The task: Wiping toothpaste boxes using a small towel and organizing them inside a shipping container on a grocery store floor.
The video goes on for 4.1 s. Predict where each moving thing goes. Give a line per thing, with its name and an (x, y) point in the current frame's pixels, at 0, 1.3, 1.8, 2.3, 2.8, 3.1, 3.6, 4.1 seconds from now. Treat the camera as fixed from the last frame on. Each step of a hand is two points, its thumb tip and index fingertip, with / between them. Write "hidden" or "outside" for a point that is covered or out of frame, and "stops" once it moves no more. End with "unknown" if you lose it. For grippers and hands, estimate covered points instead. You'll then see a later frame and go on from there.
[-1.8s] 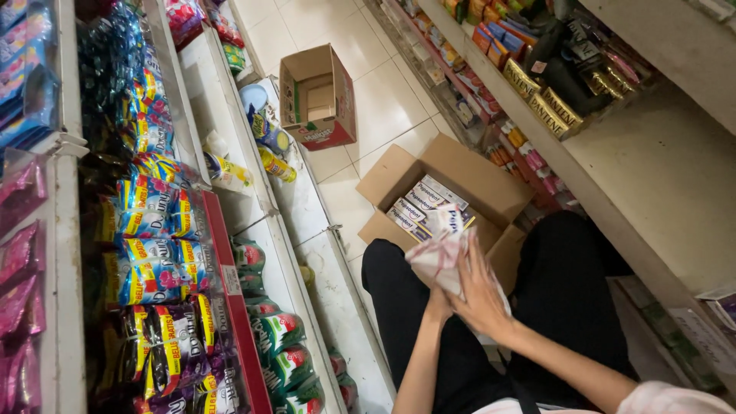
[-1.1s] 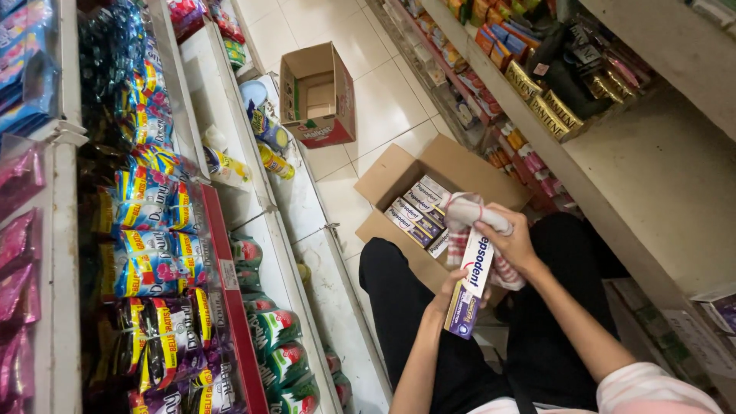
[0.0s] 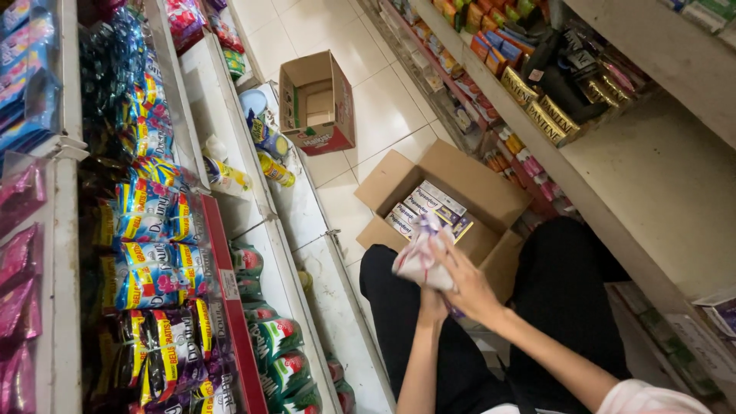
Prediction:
white towel with red stripes: (423, 260) (447, 223) (466, 226) (488, 218) (416, 286) (440, 292) (486, 281) (499, 280)
purple and white Pepsodent toothpaste box: (440, 262) (474, 286) (470, 284) (446, 264) (422, 261) (416, 261) (442, 252) (436, 252)
left hand: (432, 264)/(440, 248) (461, 263)/(469, 254) (458, 263)/(478, 265) (427, 254)/(453, 254) (418, 263)/(434, 248) (405, 260)/(418, 242) (438, 260)/(433, 243) (435, 260)/(426, 245)
right hand: (442, 285)/(430, 241) (451, 240)/(452, 203) (461, 226)/(459, 218) (497, 210)/(491, 215) (431, 311)/(413, 266) (456, 312)/(436, 274) (481, 258)/(479, 253) (491, 260)/(497, 266)

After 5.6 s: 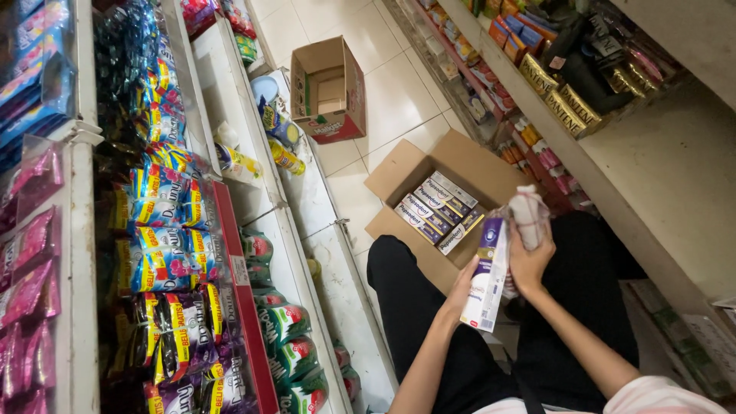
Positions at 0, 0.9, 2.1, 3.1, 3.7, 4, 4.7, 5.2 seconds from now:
white towel with red stripes: (527, 221) (481, 271) (510, 221) (476, 226) (507, 243) (475, 270) (471, 293) (452, 296)
purple and white Pepsodent toothpaste box: (488, 273) (429, 240) (476, 262) (481, 276) (482, 268) (448, 252) (426, 248) (429, 244)
left hand: (476, 257)/(496, 260) (412, 247)/(430, 225) (472, 258)/(477, 240) (458, 248)/(469, 230) (479, 262)/(481, 248) (438, 247)/(455, 244) (419, 243)/(417, 232) (426, 254)/(425, 237)
right hand: (509, 223)/(522, 210) (469, 274)/(475, 260) (498, 229)/(508, 215) (466, 244)/(480, 209) (507, 200)/(506, 205) (468, 244)/(460, 239) (460, 272)/(458, 263) (463, 301)/(442, 269)

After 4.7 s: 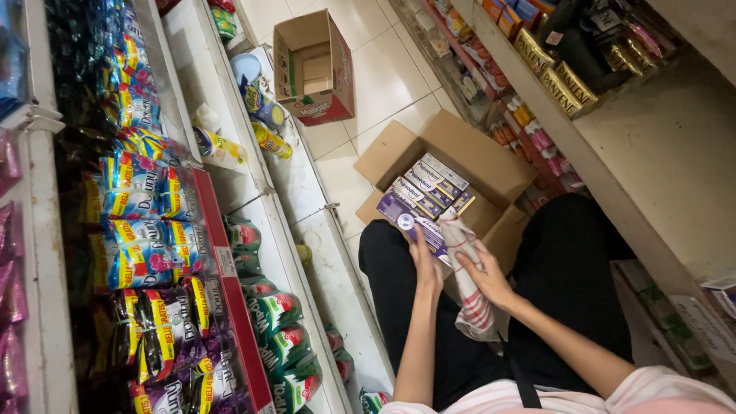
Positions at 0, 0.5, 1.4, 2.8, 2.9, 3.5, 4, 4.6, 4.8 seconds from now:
white towel with red stripes: (469, 276) (451, 280) (490, 266) (464, 254) (464, 254) (459, 256) (458, 257) (454, 262) (454, 270)
purple and white Pepsodent toothpaste box: (423, 232) (426, 228) (464, 248) (643, 200) (665, 199) (694, 231) (695, 246) (696, 259) (696, 259)
left hand: (416, 227)/(413, 216) (423, 238)/(422, 221) (446, 235)/(474, 237) (458, 230)/(468, 230) (457, 229)/(467, 230) (457, 234)/(459, 230) (454, 234)/(457, 231) (456, 245)/(451, 239) (460, 256)/(449, 245)
right hand: (459, 255)/(455, 246) (462, 284)/(440, 254) (486, 232)/(483, 235) (637, 217)/(663, 206) (659, 209)/(689, 211) (668, 197)/(689, 225) (686, 227)/outside (713, 214)/outside (624, 181)/(644, 159)

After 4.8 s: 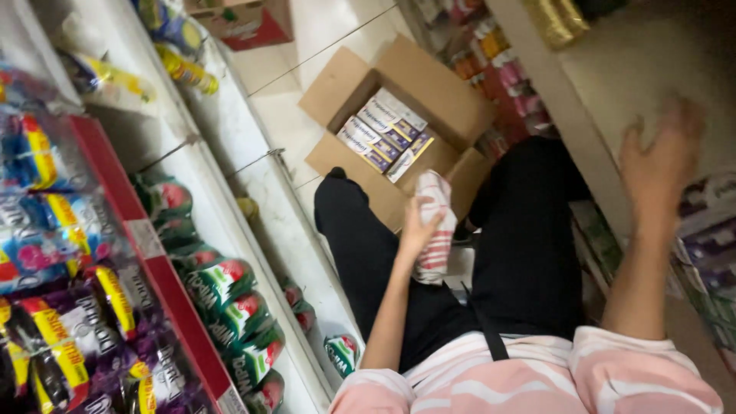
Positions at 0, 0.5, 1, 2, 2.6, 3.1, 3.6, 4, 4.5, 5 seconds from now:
white towel with red stripes: (435, 228) (421, 232) (429, 253) (446, 231) (447, 220) (414, 238) (412, 180) (423, 184) (461, 171) (451, 155)
purple and white Pepsodent toothpaste box: (409, 158) (409, 158) (407, 160) (404, 173) (412, 208) (426, 194) (419, 213) (431, 204) (442, 220) (440, 220)
left hand: (441, 212)/(429, 200) (434, 257)/(424, 230) (444, 271)/(440, 266) (396, 194)/(430, 193) (386, 209)/(421, 193) (418, 209)/(432, 194) (406, 199)/(439, 192) (407, 199)/(427, 185) (428, 210)/(462, 220) (431, 205)/(450, 197)
right hand: (637, 131)/(664, 103) (423, 160)/(417, 136) (422, 149)/(417, 141) (424, 207)/(433, 185) (441, 227)/(454, 181) (413, 281)/(416, 237) (424, 208)/(419, 173) (420, 219)/(435, 175) (444, 167)/(442, 152) (447, 169)/(455, 153)

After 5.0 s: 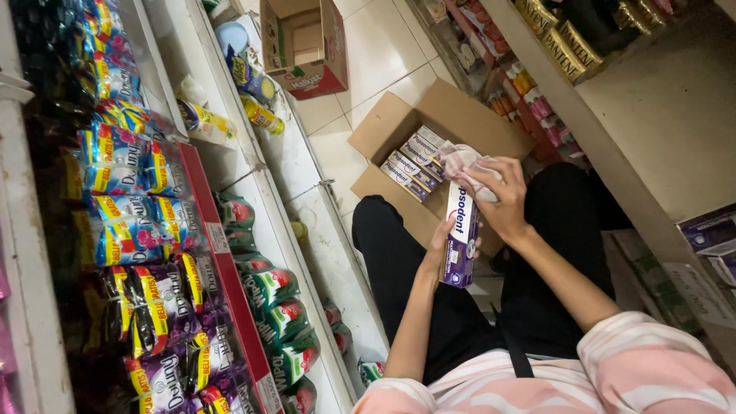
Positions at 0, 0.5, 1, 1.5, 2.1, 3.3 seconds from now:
white towel with red stripes: (469, 170) (471, 198) (473, 176) (428, 231) (468, 187) (434, 179)
purple and white Pepsodent toothpaste box: (461, 230) (461, 229) (458, 223) (420, 212) (456, 235) (451, 240)
left hand: (453, 215)/(470, 211) (450, 215)/(460, 202) (453, 216)/(453, 193) (402, 216)/(424, 203) (453, 229)/(468, 223) (429, 221)/(453, 215)
right hand: (466, 183)/(473, 168) (470, 220)/(464, 206) (476, 179)/(476, 159) (445, 257)/(432, 232) (447, 171)/(453, 164) (433, 196)/(439, 162)

